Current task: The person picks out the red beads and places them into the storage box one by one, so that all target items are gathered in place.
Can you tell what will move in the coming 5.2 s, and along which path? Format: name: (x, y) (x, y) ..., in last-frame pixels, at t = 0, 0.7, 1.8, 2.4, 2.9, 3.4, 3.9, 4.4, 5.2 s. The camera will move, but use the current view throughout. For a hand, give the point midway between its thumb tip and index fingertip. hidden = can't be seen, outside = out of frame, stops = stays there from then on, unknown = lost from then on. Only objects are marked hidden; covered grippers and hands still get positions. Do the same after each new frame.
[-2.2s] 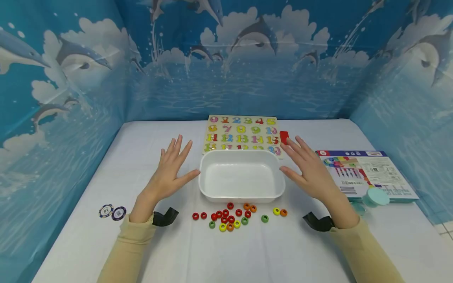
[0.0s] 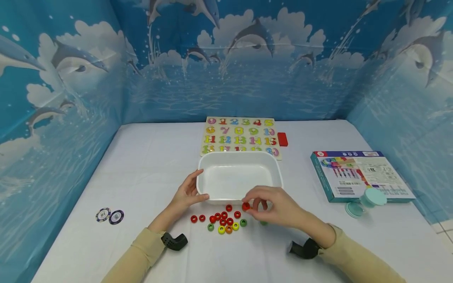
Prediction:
red bead: (246, 207) (216, 167) (216, 173) stops
red bead: (237, 215) (237, 215) (237, 215) (237, 215) (238, 215) (238, 215) (236, 181) (220, 162) (222, 172)
right hand: (252, 208) (222, 167) (230, 162) (245, 212) (243, 216) (243, 217) (242, 184) (226, 162) (225, 173)

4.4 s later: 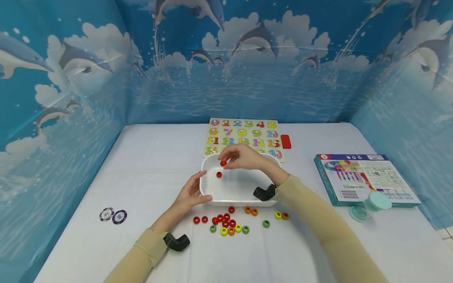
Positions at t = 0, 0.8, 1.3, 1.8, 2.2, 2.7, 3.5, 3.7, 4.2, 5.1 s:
red bead: (223, 164) (225, 173) stops
red bead: (232, 223) (232, 223) (232, 223) (232, 223) (232, 223) (232, 221) (235, 196) (235, 169) (230, 170) (230, 173)
right hand: (229, 163) (228, 174) (236, 165) (242, 215) (239, 222) (236, 222) (239, 198) (240, 171) (235, 170) (240, 171)

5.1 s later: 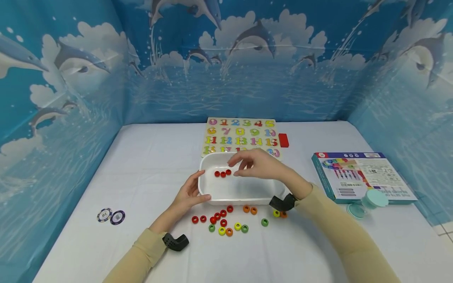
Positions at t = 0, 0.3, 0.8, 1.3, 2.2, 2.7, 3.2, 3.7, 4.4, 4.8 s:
red bead: (229, 209) (229, 209) (230, 209) (232, 215) (231, 168) (234, 165) (233, 171) stops
right hand: (238, 171) (240, 201) (237, 215) (236, 216) (236, 170) (238, 165) (238, 170) (240, 173) (229, 215) (229, 214)

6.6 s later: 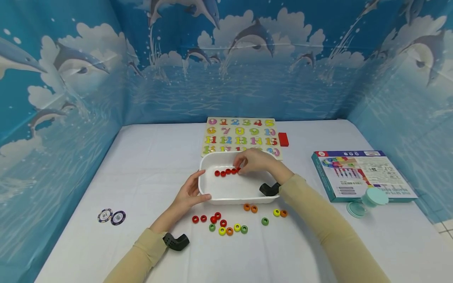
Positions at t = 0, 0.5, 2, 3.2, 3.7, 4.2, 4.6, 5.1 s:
red bead: (223, 223) (223, 223) (225, 223) (216, 177) (218, 180) stops
right hand: (243, 170) (242, 164) (229, 224) (222, 177) (221, 174) (230, 180) (227, 217) (223, 218)

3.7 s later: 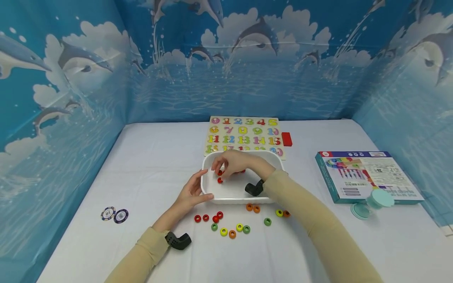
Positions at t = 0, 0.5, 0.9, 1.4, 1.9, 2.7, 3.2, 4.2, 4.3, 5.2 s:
red bead: (220, 215) (220, 215) (220, 215) (220, 215) (223, 216) (223, 168) (225, 177) stops
right hand: (224, 174) (233, 180) (229, 217) (225, 218) (226, 218) (229, 168) (230, 177) (226, 217) (224, 221) (224, 224)

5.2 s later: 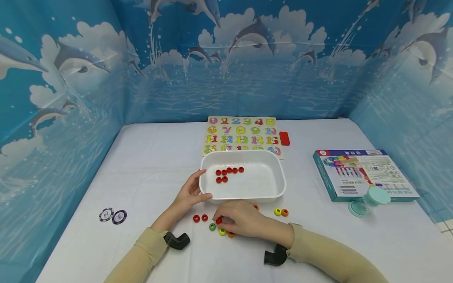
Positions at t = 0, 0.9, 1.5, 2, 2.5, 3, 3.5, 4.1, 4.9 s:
red bead: (219, 221) (227, 165) (231, 177) stops
red bead: (205, 218) (205, 218) (205, 218) (205, 218) (205, 218) (205, 218) (207, 217) (231, 183) (237, 173)
right hand: (223, 224) (234, 165) (236, 177) (235, 162) (221, 203) (206, 218) (209, 218) (236, 186) (242, 173)

